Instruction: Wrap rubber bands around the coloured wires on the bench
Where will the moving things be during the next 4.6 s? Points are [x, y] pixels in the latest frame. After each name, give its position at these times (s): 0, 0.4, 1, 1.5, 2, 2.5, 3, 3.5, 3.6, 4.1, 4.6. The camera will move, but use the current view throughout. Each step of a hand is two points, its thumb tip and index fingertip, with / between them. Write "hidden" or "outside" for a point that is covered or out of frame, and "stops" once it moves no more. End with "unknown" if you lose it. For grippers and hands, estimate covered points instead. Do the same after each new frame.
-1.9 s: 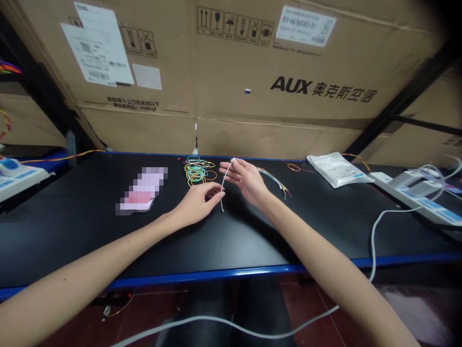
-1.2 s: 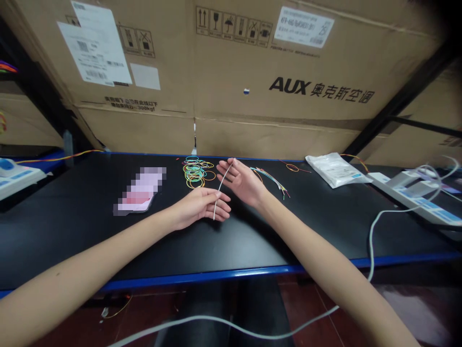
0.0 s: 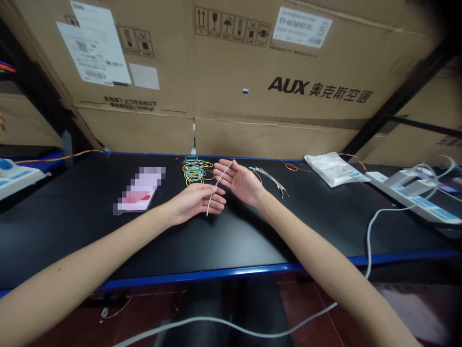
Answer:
white wire: [216, 184] [219, 181] [227, 172] [214, 178] [215, 179] [218, 183] [217, 183] [222, 191] stops
left hand: [219, 191]/[224, 195] [218, 186]/[223, 190] [214, 181]/[221, 182] [201, 175]/[210, 173] [201, 170]/[209, 167] [204, 176]/[211, 176] [203, 174]/[210, 170] [212, 181]/[218, 181] [214, 181]/[219, 182] [217, 176]/[215, 180] [217, 180]/[216, 180]
right hand: [232, 161]/[221, 161] [236, 160]/[227, 161] [247, 155]/[241, 155] [229, 163]/[223, 165] [227, 168]/[222, 170] [232, 164]/[225, 164] [233, 162]/[226, 162] [231, 167]/[224, 169] [233, 168]/[225, 168] [229, 167]/[221, 163] [224, 164]/[225, 165]

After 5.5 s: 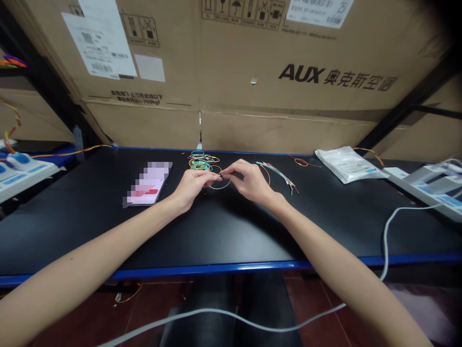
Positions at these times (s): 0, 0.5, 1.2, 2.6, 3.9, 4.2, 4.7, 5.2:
left hand: [218, 178]/[221, 179] [218, 180]/[221, 181] [218, 182]/[221, 187] [216, 182]/[217, 187] [218, 180]/[220, 185] [218, 176]/[217, 176] [219, 179]/[220, 183] [215, 176]/[219, 178]
right hand: [226, 174]/[220, 179] [225, 178]/[220, 182] [225, 182]/[221, 185] [217, 185]/[217, 185] [219, 185]/[219, 181] [223, 176]/[222, 175] [225, 175]/[221, 178] [222, 178]/[221, 176]

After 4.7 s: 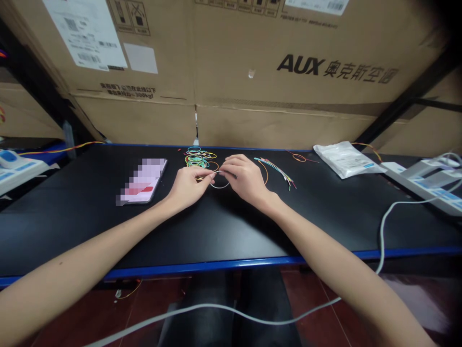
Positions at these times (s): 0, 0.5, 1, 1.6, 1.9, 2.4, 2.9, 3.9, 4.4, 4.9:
left hand: [215, 175]/[217, 179] [211, 173]/[216, 174] [212, 177]/[216, 179] [220, 181]/[218, 167] [222, 184]/[220, 167] [222, 183]/[221, 166] [221, 183]/[218, 166] [220, 185]/[218, 174] [220, 185]/[220, 173] [221, 185]/[219, 163]

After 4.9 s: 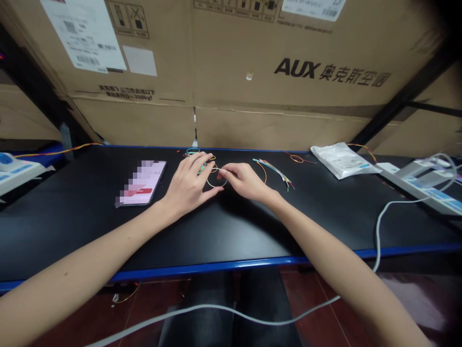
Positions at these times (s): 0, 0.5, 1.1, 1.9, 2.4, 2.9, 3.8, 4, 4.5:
right hand: [221, 171]/[219, 181] [221, 170]/[219, 178] [221, 173]/[219, 177] [221, 173]/[220, 175] [219, 170]/[217, 177] [219, 164]/[215, 173] [217, 172]/[215, 178] [219, 172]/[216, 172] [218, 170]/[215, 179]

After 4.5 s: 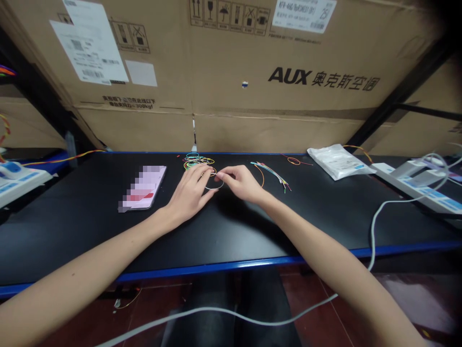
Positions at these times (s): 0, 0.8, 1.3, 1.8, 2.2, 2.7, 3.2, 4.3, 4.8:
right hand: [216, 175]/[214, 183] [219, 169]/[217, 171] [216, 177]/[212, 181] [216, 177]/[214, 179] [216, 178]/[215, 192] [217, 177]/[214, 185] [216, 177]/[214, 181] stops

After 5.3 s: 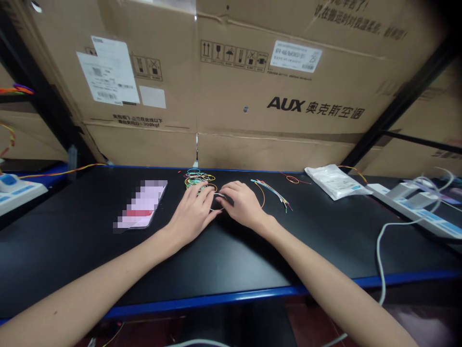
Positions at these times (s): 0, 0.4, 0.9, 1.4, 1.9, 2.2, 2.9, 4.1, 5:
right hand: [218, 197]/[217, 200] [219, 193]/[218, 207] [220, 192]/[217, 200] [220, 194]/[218, 200] [220, 195]/[218, 199] [222, 192]/[220, 203] [222, 193]/[221, 205] [224, 190]/[223, 192] [221, 197]/[221, 206]

